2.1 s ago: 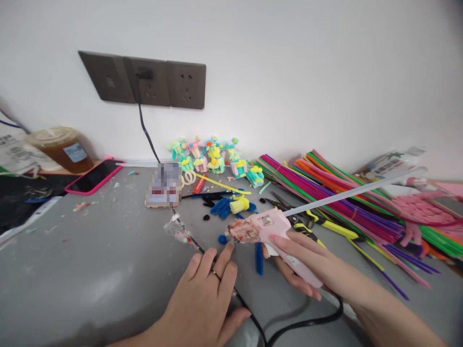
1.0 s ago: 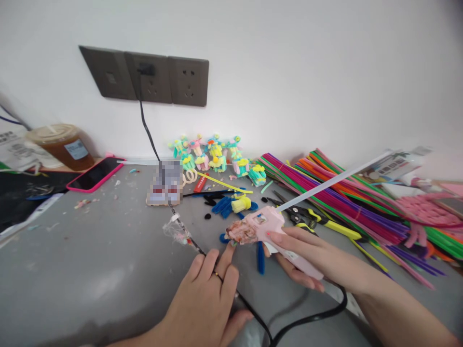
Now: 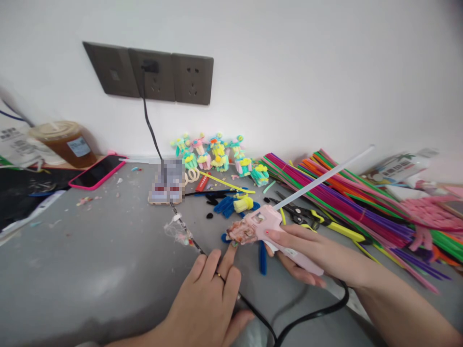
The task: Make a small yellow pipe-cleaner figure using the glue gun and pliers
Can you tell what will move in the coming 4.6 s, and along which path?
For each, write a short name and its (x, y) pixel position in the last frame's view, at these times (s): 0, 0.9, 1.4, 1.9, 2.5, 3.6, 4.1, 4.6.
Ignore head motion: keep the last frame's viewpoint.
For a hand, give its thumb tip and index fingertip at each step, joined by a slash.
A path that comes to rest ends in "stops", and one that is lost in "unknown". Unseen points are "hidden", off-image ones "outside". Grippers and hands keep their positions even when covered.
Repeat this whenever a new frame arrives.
pink hot glue gun: (266, 227) (282, 216) (275, 220) (265, 226) (272, 224) (156, 181) (83, 237) (105, 241)
left hand: (251, 312)/(236, 274) (251, 312)/(236, 274) (250, 310)/(236, 274) (250, 308)/(236, 275) (253, 308)/(237, 273) (236, 298)/(236, 263) (220, 261)/(225, 266) (216, 292)/(234, 281)
right hand: (264, 231)/(279, 256) (284, 222)/(297, 258) (274, 227)/(283, 256) (262, 231)/(281, 257) (266, 231)/(282, 254) (161, 183)/(151, 207) (94, 270)/(102, 215) (180, 216)/(178, 214)

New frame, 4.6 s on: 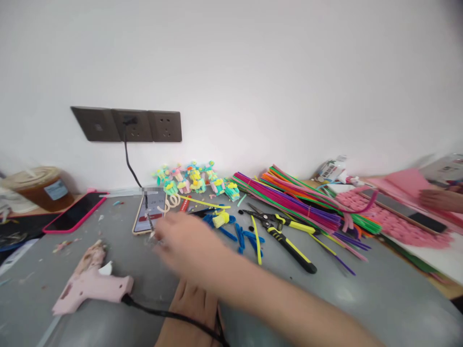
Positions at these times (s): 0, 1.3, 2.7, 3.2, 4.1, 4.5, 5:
left hand: (206, 311)/(221, 295) (210, 289)/(221, 280) (214, 295)/(223, 276) (215, 295)/(224, 274) stops
right hand: (165, 240)/(163, 239) (253, 223)/(255, 227) (225, 236)/(224, 242) (225, 238)/(225, 243) (224, 237)/(222, 240) (245, 213)/(247, 216) (242, 213)/(241, 213)

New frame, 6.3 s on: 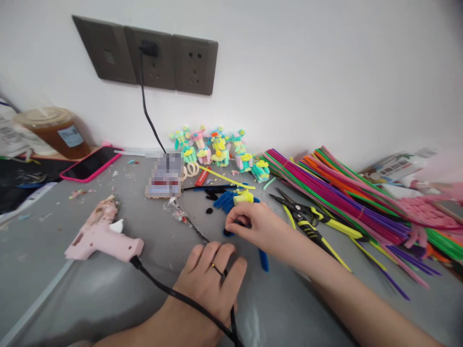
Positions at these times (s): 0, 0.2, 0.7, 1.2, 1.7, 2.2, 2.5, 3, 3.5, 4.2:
blue pipe cleaner with coiled ends: (231, 232) (231, 233) (240, 210) (247, 214) (248, 215) (243, 216) stops
left hand: (231, 278)/(243, 263) (232, 277)/(242, 261) (226, 257)/(233, 263) (223, 254)/(234, 259) (220, 257)/(236, 261) (222, 260)/(237, 262) (222, 260)/(236, 262) (219, 260)/(235, 262) (218, 255)/(235, 261) (221, 261)/(234, 265)
right hand: (228, 225)/(228, 231) (229, 226)/(229, 231) (250, 205)/(247, 209) (261, 204)/(261, 201) (245, 205)/(251, 204) (255, 217)/(266, 211) (256, 228)/(269, 217) (317, 174)/(322, 192) (255, 219)/(261, 213) (256, 215)/(258, 217)

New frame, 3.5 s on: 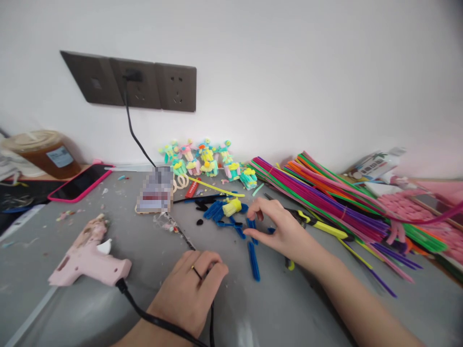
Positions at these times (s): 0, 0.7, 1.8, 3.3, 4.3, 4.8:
blue pipe cleaner with coiled ends: (232, 226) (232, 226) (232, 243) (224, 263) (219, 265) (218, 265)
small black pipe-cleaner coil: hidden hidden (225, 235) (215, 265) (214, 261) (213, 262)
left hand: (208, 269)/(226, 273) (212, 274)/(226, 278) (211, 277)/(224, 280) (206, 272)/(212, 262) (206, 270)/(216, 273) (202, 270)/(213, 277)
right hand: (245, 228)/(249, 222) (246, 224)/(247, 226) (238, 265)/(241, 252) (234, 259)/(228, 249) (230, 259)/(222, 267) (229, 260)/(220, 269)

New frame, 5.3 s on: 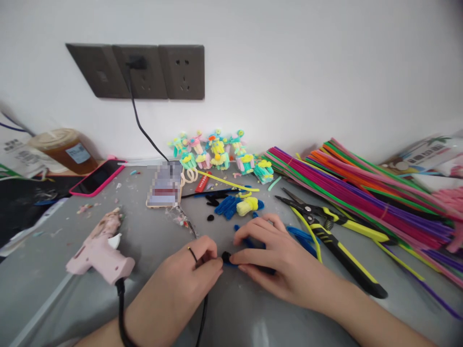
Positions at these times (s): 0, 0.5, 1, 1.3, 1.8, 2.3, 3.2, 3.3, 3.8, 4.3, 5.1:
small black pipe-cleaner coil: (226, 257) (226, 258) (226, 258) (226, 258) (225, 259) (225, 259) (222, 250) (222, 250) (220, 248) stops
left hand: (214, 261)/(226, 274) (212, 266)/(222, 273) (211, 265)/(222, 273) (211, 266)/(221, 273) (212, 267)/(221, 272) (214, 263)/(224, 272) (228, 279)/(237, 280) (227, 278)/(240, 275) (224, 280)/(242, 270) (226, 278)/(241, 265) (226, 278)/(239, 265)
right hand: (242, 260)/(231, 264) (242, 259)/(232, 265) (241, 261)/(232, 267) (240, 263)/(231, 266) (240, 266)/(231, 267) (239, 265)/(231, 266) (245, 273)/(251, 259) (245, 275)/(250, 257) (247, 257)/(247, 262) stops

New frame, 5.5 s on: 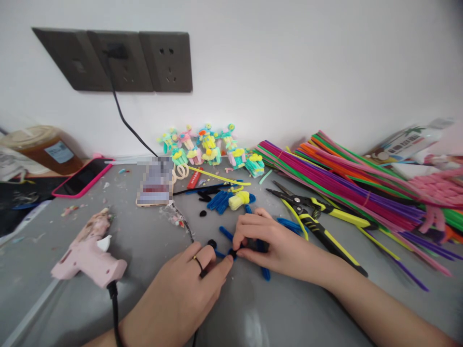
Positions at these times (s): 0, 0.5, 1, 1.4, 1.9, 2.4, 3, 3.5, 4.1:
right hand: (239, 248)/(239, 254) (237, 244)/(247, 247) (236, 247)/(246, 248) (236, 244)/(244, 246) (238, 250)/(240, 256) (242, 245)/(241, 251) (241, 250)/(238, 259) stops

